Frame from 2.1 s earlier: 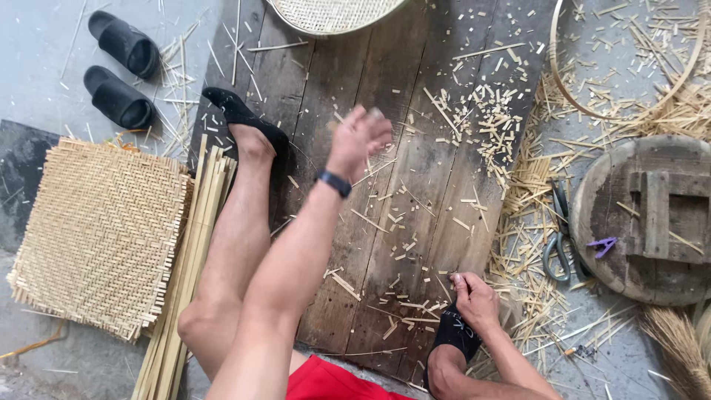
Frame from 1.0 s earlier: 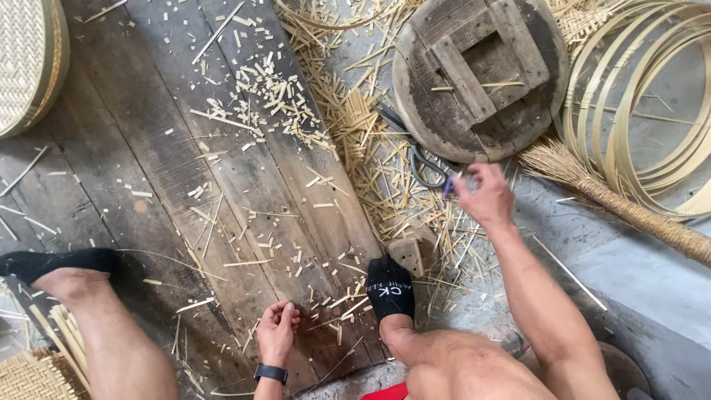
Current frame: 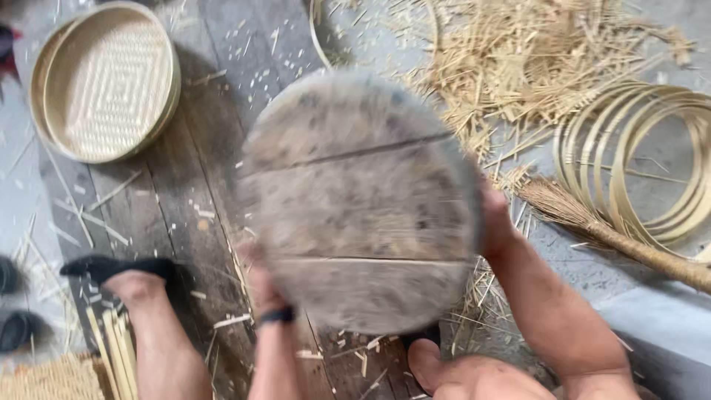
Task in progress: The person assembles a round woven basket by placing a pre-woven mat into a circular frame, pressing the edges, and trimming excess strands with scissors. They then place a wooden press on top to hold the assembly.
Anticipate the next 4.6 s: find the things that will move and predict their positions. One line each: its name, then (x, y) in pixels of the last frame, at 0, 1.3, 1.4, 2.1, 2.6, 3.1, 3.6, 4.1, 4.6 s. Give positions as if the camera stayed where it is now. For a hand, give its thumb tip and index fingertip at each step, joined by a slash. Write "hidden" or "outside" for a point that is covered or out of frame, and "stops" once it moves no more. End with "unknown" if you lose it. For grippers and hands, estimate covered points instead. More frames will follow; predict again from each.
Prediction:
round wooden press: (361, 202) (277, 228) (277, 228) (277, 228) (277, 228) (277, 228) (277, 228) (277, 228) hidden
square woven bamboo mat: (50, 382) outside outside outside (263, 229) (305, 220) (303, 229) (342, 216) (308, 226)
left hand: (253, 245)/(267, 233) outside outside outside (253, 320)/(249, 303) (241, 257)/(213, 258) (239, 276)/(228, 282) (350, 313)/(342, 311) (244, 276)/(236, 273)
right hand: (454, 181)/(411, 172) (409, 286)/(409, 281) (408, 286)/(409, 281) (398, 284)/(399, 278) (407, 193)/(413, 189) (395, 204)/(393, 195) (338, 257)/(330, 219) (334, 271)/(320, 236) (333, 265)/(320, 231)

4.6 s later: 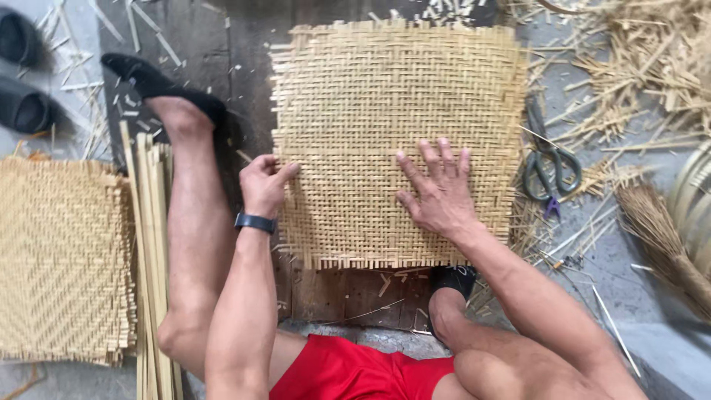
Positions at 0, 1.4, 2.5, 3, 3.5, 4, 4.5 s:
square woven bamboo mat: (397, 144) (375, 167) (396, 159) stops
bamboo hoop: hidden outside (400, 108) (406, 130) (458, 163) (443, 298) (514, 354)
left hand: (295, 165)/(286, 158) (377, 248)/(365, 190) (211, 159)/(254, 167) (235, 155)/(256, 179) (388, 330)/(381, 312) (356, 209)/(372, 163) (294, 184)/(314, 249)
right hand: (398, 195)/(401, 153) outside (573, 121)/(541, 106) (572, 119)/(565, 89) outside (483, 192)/(486, 126) (346, 228)/(463, 152)

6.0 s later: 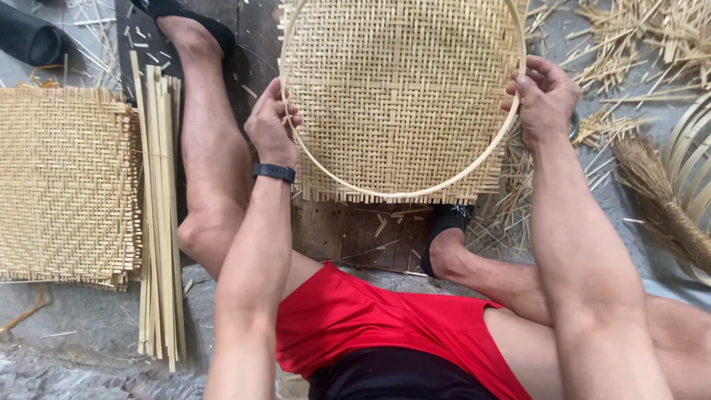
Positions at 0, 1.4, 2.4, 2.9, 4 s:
bamboo hoop: (402, 72) (396, 89) (396, 93) (395, 90) (405, 95)
left hand: (280, 101)/(275, 78) (295, 102)/(290, 95) (295, 99)/(290, 97) (321, 119)/(303, 83) outside
right hand: (519, 76)/(524, 59) (494, 96)/(500, 85) (494, 99)/(495, 93) (448, 127)/(476, 87) outside

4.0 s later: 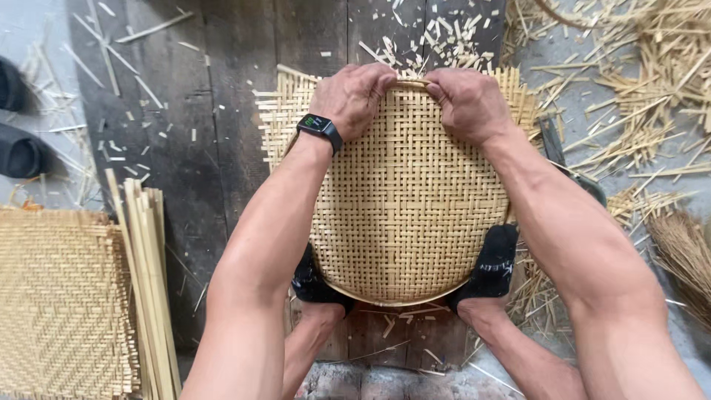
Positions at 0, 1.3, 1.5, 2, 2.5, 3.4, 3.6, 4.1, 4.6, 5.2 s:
square woven bamboo mat: (402, 189) (401, 201) (404, 203) (395, 194) (395, 191) (391, 211) (391, 210) (391, 191) (390, 185) (385, 210)
bamboo hoop: (402, 192) (400, 200) (403, 203) (398, 193) (398, 190) (392, 210) (391, 209) (391, 190) (390, 184) (384, 209)
left hand: (395, 78)/(389, 70) (403, 77)/(387, 91) (401, 76)/(388, 88) (279, 119)/(290, 126) (280, 131)/(295, 159) (278, 170)/(258, 160) (317, 250)/(316, 239) (322, 257)/(354, 263) (345, 247)/(351, 242) (264, 157)/(275, 173)
right hand: (427, 82)/(427, 82) (502, 139)/(493, 171) (497, 114)/(509, 112) (326, 89)/(338, 89) (323, 86)/(345, 93) (540, 152)/(545, 137) outside (599, 350)/(592, 325) outside (515, 164)/(497, 172)

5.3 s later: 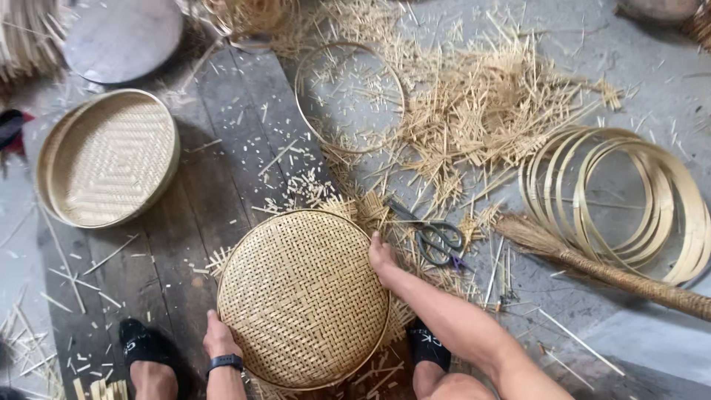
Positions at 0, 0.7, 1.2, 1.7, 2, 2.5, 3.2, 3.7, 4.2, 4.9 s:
round wooden press: hidden (304, 286) (323, 300) (323, 291) (323, 289) (325, 292) (321, 290) (320, 287) (318, 283) (315, 283)
square woven bamboo mat: (303, 298) (304, 286) (323, 300) (323, 291) (323, 289) (325, 292) (321, 290) (320, 287) (318, 283) (315, 283)
bamboo hoop: (303, 299) (304, 286) (323, 300) (323, 291) (323, 289) (325, 292) (321, 290) (320, 287) (318, 283) (315, 283)
large metal scissors: (428, 231) (428, 231) (428, 231) (428, 231) (417, 226) (428, 253) (391, 236) (400, 250) (381, 227) (391, 231)
left hand: (207, 303)/(225, 312) (196, 315)/(216, 297) (264, 320)/(247, 319) (261, 304)/(242, 306) (271, 241)/(247, 222) (294, 248)/(284, 237) (313, 309)/(266, 306) (303, 297)/(267, 273) (304, 297)/(267, 271) (303, 288)/(279, 254)
right hand: (371, 224)/(378, 239) (385, 203)/(363, 209) (365, 263)/(376, 243) (368, 251)/(387, 247) (422, 242)/(437, 222) (426, 274)/(440, 266) (399, 246)/(413, 229) (407, 255)/(419, 242) (394, 233)/(404, 222) (394, 239)/(419, 240)

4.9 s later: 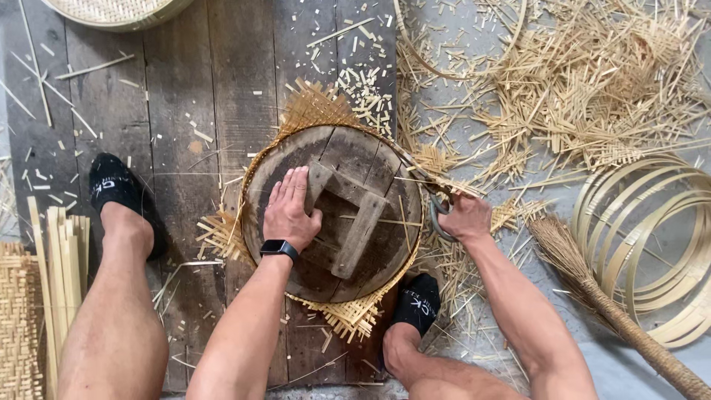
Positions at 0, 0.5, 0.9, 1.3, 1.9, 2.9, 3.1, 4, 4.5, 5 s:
round wooden press: (331, 213) (324, 210) (323, 203) (319, 198) (318, 194) (322, 200) (321, 200) (323, 220) (325, 224) (321, 220)
square woven bamboo mat: (331, 213) (324, 210) (323, 203) (319, 198) (318, 194) (322, 200) (321, 200) (323, 220) (325, 224) (321, 220)
bamboo hoop: (331, 213) (324, 210) (323, 203) (319, 198) (318, 194) (322, 200) (321, 200) (323, 220) (325, 224) (321, 220)
large metal scissors: (432, 191) (431, 202) (432, 200) (436, 217) (435, 181) (440, 182) (432, 172) (422, 180) (405, 162) (417, 181)
left hand: (314, 210)/(303, 165) (311, 197)/(291, 148) (312, 224)/(259, 214) (314, 222)/(263, 211) (318, 222)/(264, 210) (310, 218)/(270, 183) (309, 216)/(269, 181) (307, 220)/(280, 175) (304, 227)/(279, 180) (307, 227)/(247, 221)
right hand: (429, 200)/(453, 211) (436, 209)/(450, 208) (432, 211)/(450, 213) (434, 232)/(456, 221) (439, 198)/(459, 186) (438, 189)/(455, 184) (430, 177)/(450, 175) (427, 191)/(448, 176) (419, 174)/(429, 155) (420, 197)/(443, 183)

